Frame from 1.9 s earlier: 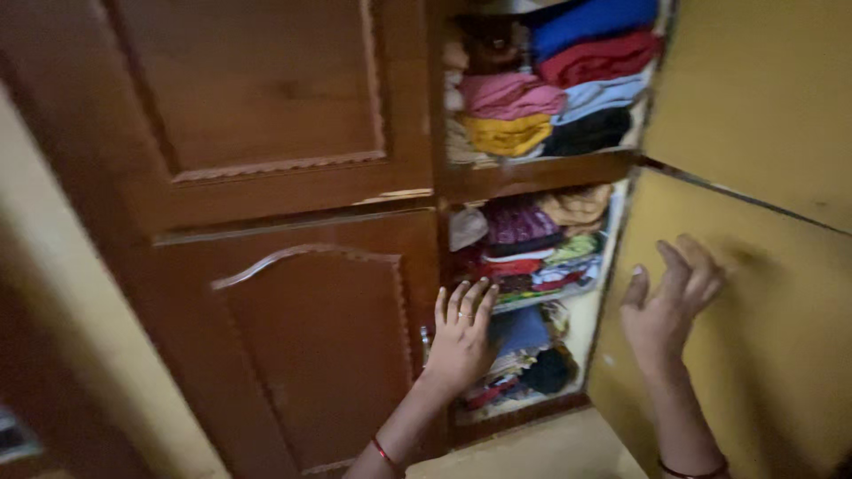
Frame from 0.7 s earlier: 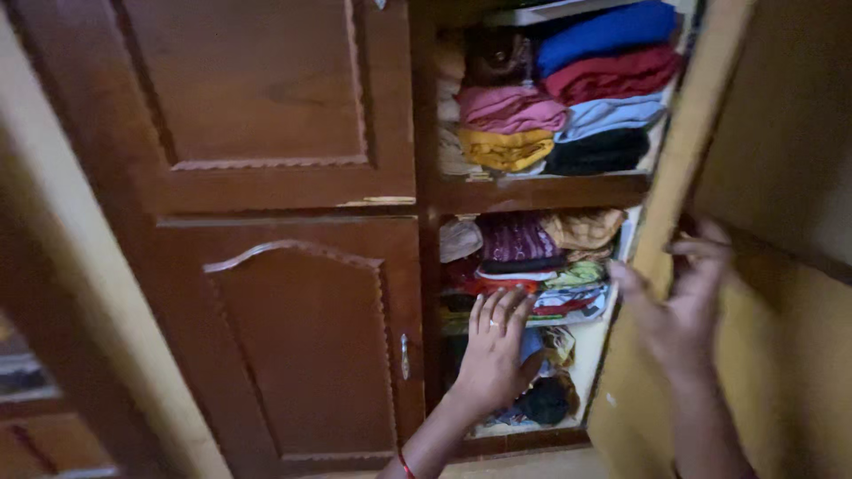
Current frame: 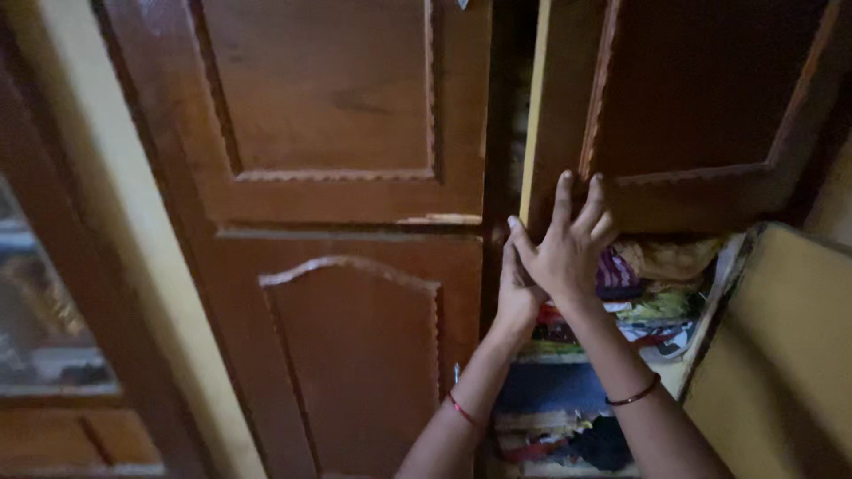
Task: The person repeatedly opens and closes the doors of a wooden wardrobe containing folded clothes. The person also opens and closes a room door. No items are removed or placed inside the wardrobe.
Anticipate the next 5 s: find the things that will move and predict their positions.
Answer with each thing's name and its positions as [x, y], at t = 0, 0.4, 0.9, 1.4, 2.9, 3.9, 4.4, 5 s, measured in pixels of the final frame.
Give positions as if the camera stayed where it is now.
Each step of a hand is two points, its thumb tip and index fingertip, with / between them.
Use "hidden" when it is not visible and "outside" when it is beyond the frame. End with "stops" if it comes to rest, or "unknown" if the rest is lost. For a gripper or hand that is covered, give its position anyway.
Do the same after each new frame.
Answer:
brown wardrobe door with rectangular panel: [686, 106] [648, 108] [641, 107] [640, 107] [627, 142] stops
brown wardrobe door with arched panel and yellow back: [779, 366] [779, 366] [779, 366] [779, 366] [836, 449] [608, 341] stops
left hand: [559, 279]/[524, 224] [535, 266]/[507, 213] [524, 258]/[514, 224] [549, 306]/[514, 242] [699, 439]/[695, 380] [525, 381]/[503, 338] [520, 379]/[499, 336] [531, 390]/[511, 347]
right hand: [511, 223]/[569, 173] [496, 209]/[541, 165] [493, 215]/[544, 173] [508, 239]/[553, 196] outside [489, 271]/[518, 241] [488, 263]/[513, 233] [504, 314]/[543, 277]

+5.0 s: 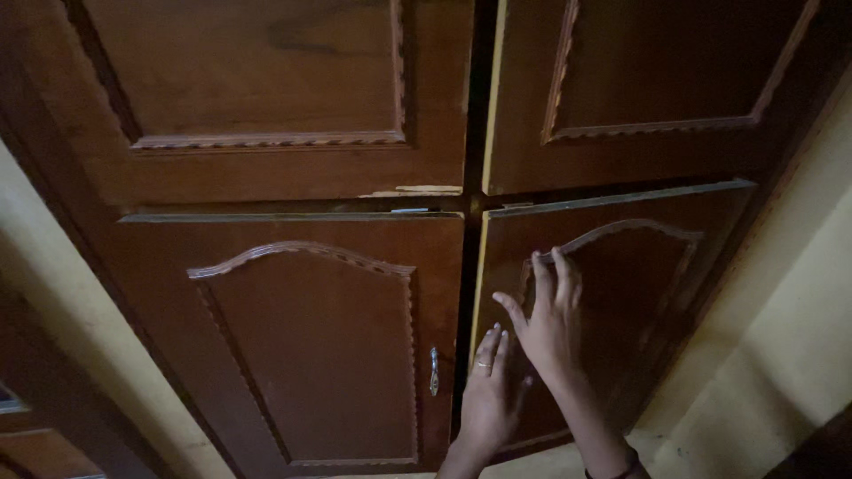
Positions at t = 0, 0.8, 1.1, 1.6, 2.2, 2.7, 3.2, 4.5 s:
brown wardrobe door with arched panel and yellow back: [606, 319] [608, 321] [607, 320] [611, 317] [613, 318] [595, 310] [592, 309] [600, 311]
left hand: [526, 377]/[501, 331] [530, 384]/[517, 330] [520, 388]/[514, 331] [507, 372]/[488, 335] [503, 395]/[474, 354] [504, 395]/[493, 359] [505, 392]/[500, 360] [498, 387]/[495, 352]
right hand: [494, 295]/[537, 252] [507, 306]/[535, 262] [509, 305]/[536, 263] [508, 312]/[540, 269] [506, 344]/[544, 311] [513, 343]/[549, 314] [515, 357]/[547, 322] [516, 366]/[534, 327]

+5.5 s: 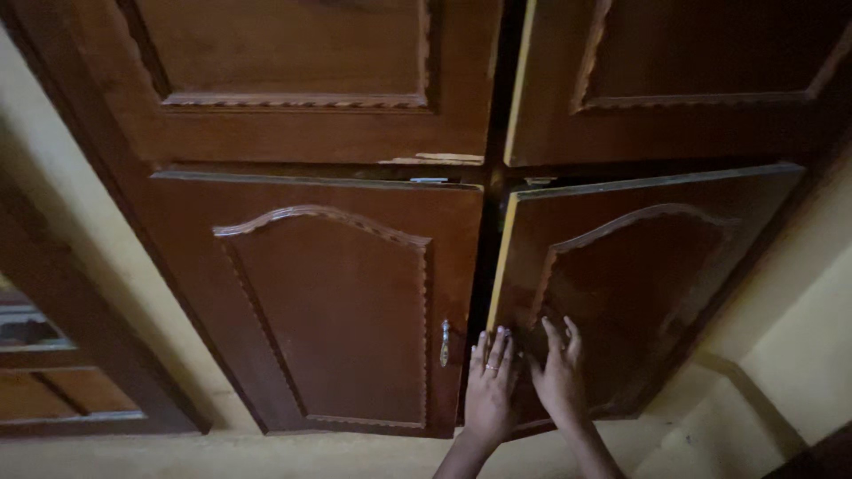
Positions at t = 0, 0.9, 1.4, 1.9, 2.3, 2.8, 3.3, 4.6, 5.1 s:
brown wardrobe door with arched panel and yellow back: [626, 299] [639, 309] [645, 297] [637, 269] [628, 256] [688, 274] [684, 290] [664, 286] [680, 294]
brown wardrobe door with arched panel: [339, 309] [339, 309] [339, 309] [339, 309] [339, 309] [339, 309] [356, 316] [348, 310] [348, 314]
left hand: [510, 378]/[509, 339] [541, 392]/[535, 344] [543, 384]/[540, 342] [534, 361]/[535, 324] [527, 346]/[525, 315] [512, 343]/[497, 308] [452, 348]/[429, 331] [472, 342]/[435, 332] [481, 338]/[437, 323]
right hand: [527, 356]/[547, 319] [581, 399]/[600, 356] [579, 394]/[595, 350] [551, 251]/[593, 201] [498, 221]/[544, 174] [498, 218]/[545, 180] [494, 228]/[549, 181] [490, 222]/[546, 176] [492, 233]/[554, 180]

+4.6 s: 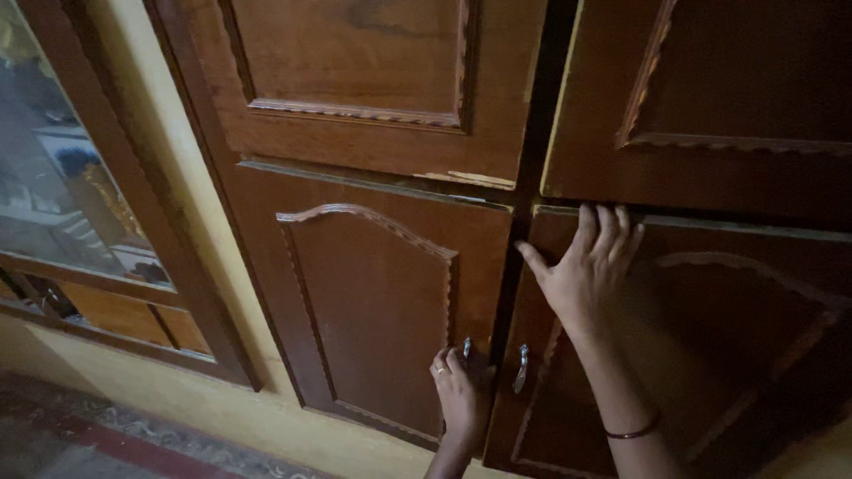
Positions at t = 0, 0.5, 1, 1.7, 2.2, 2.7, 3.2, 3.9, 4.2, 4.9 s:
brown wardrobe door with arched panel and yellow back: [672, 353] [683, 365] [675, 361] [679, 360] [671, 362] [688, 357] [660, 337] [688, 292] stops
brown wardrobe door with arched panel: [373, 309] [368, 311] [369, 311] [369, 311] [372, 310] [367, 305] [360, 296] hidden hidden hidden
left hand: [492, 370]/[455, 350] [498, 368]/[455, 341] [497, 366]/[453, 339] [505, 365]/[459, 336] [506, 363]/[461, 334] [476, 368]/[461, 334] [510, 363]/[471, 329] outside outside unknown
right hand: [519, 248]/[587, 209] [517, 260]/[592, 215] [512, 299]/[580, 257] [519, 322]/[572, 285] [522, 332]/[571, 298] [529, 358]/[578, 323] [532, 362]/[577, 330] outside unknown

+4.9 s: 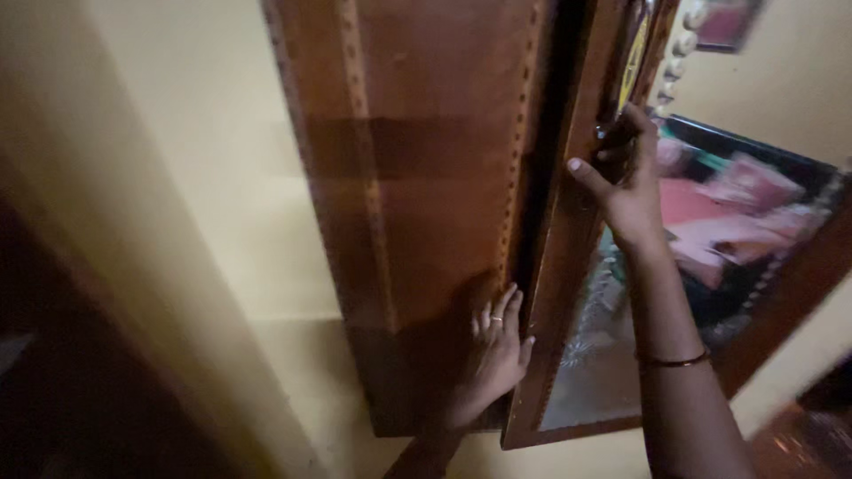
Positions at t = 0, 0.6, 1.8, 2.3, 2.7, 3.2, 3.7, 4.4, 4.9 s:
mirrored wardrobe door: [692, 226] [718, 184] outside outside outside outside hidden hidden hidden
left hand: [532, 340]/[513, 293] [601, 403]/[583, 348] outside/[774, 468] outside outside outside outside unknown
right hand: [572, 168]/[626, 107] [662, 206]/[742, 130] outside outside outside outside outside unknown

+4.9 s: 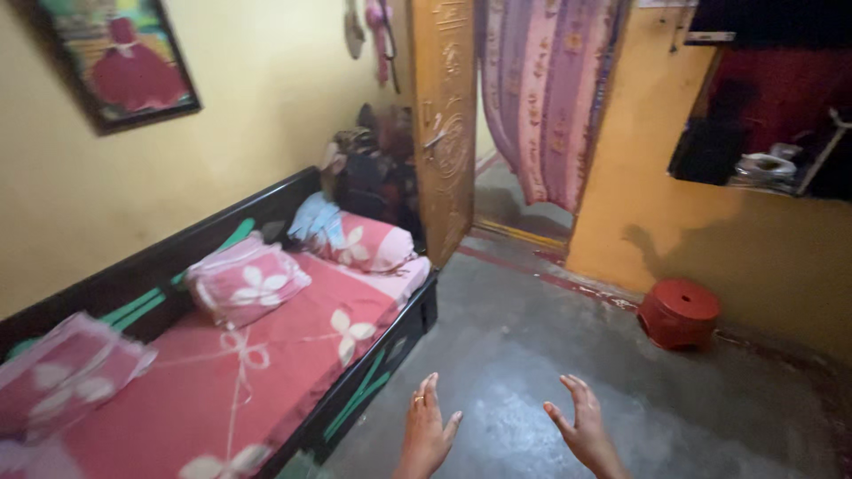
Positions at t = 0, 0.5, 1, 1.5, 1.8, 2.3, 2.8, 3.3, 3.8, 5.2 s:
carved golden-brown room door: [446, 120] [446, 120] [446, 120] [446, 120] [446, 120] [446, 120] [444, 115] [444, 114] [457, 104] [549, 97]
left hand: [458, 415]/[431, 375] [501, 309]/[480, 281] [498, 251]/[481, 231] [480, 193]/[468, 179] [472, 170]/[461, 159] [466, 146]/[453, 139] [436, 130]/[420, 120] [421, 124]/[410, 123] [440, 128]/[434, 125] [541, 114]/[536, 105]
right hand: [547, 406]/[562, 379] [566, 302]/[578, 287] [551, 239]/[563, 224] [525, 190]/[536, 177] [509, 171]/[517, 161] [489, 146]/[491, 137] [470, 140]/[471, 131] [440, 123]/[443, 111] [429, 92]/[441, 73] [570, 86]/[581, 82]

